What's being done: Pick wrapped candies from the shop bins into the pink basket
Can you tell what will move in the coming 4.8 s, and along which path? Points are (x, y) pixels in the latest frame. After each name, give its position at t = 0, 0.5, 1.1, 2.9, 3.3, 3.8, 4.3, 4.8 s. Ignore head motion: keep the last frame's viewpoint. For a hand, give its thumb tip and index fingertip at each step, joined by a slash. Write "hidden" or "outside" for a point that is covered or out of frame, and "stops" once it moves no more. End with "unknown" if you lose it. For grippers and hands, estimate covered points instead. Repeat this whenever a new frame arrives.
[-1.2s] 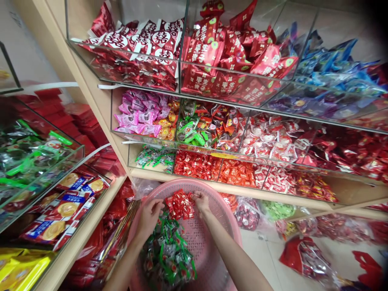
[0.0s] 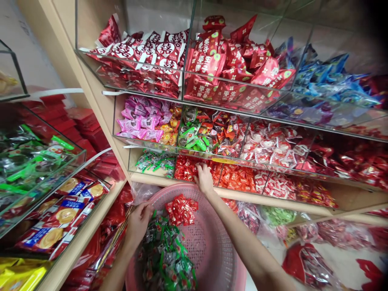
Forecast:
left hand: (151, 206)/(152, 204) (150, 207)/(152, 204) (152, 207)/(154, 204) (172, 203)/(171, 205) (176, 201)/(174, 204) (175, 201)/(173, 203) (172, 204)/(172, 202) (177, 204)/(176, 204)
right hand: (196, 175)/(195, 166) (195, 172)/(190, 164) (197, 169)/(197, 165) (183, 215)/(183, 218) stops

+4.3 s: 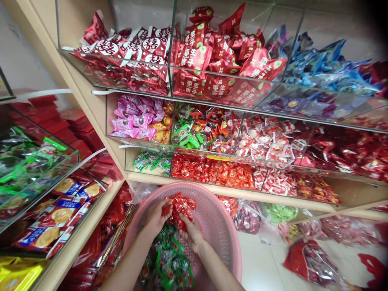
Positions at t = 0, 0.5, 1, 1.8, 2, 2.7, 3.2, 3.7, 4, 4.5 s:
bunch of red wrapped candies: (180, 209) (182, 209) (184, 210) (183, 211) (184, 211) (181, 219) hidden hidden hidden hidden
red candy packet with gold print: hidden hidden hidden hidden hidden (190, 198) (193, 212) (195, 218) (197, 219) (201, 215)
left hand: (168, 202)/(168, 201) (173, 203)/(172, 203) (187, 201)/(183, 204) (192, 197)/(188, 199) (195, 197)/(194, 200) (186, 193)/(186, 202) (190, 203)/(188, 210) (195, 208)/(191, 215) (194, 208)/(191, 216) (199, 214)/(197, 215)

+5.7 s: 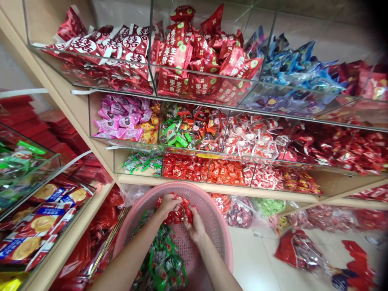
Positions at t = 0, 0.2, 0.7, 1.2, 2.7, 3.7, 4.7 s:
bunch of red wrapped candies: (178, 213) (179, 211) (177, 206) (174, 207) (168, 207) stops
left hand: (184, 199)/(179, 202) (184, 196)/(180, 200) (182, 207)/(181, 209) (174, 212)/(171, 213) (172, 209)/(174, 209) (175, 202)/(177, 205) (162, 213)/(159, 207)
right hand: (189, 206)/(189, 207) (188, 207)/(189, 208) (184, 207)/(186, 209) (179, 210)/(180, 210) (171, 218)/(174, 197) (179, 216)/(179, 225) (180, 224)/(178, 227)

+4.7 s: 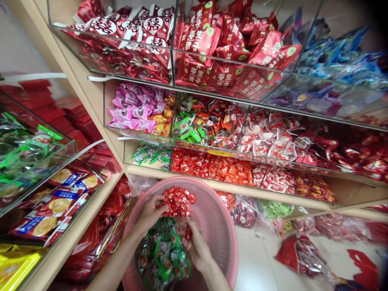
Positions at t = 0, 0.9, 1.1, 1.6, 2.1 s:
small shiny red candy: (188, 233) (192, 229) (192, 226) (183, 230) (182, 233)
left hand: (169, 205)/(166, 199) (179, 189)/(181, 188) (183, 198)/(186, 201) (181, 232)/(191, 225) (176, 230)/(181, 233)
right hand: (187, 218)/(184, 220) (195, 214)/(186, 218) (199, 210)/(185, 215) (192, 214)/(180, 218) (183, 227)/(180, 224)

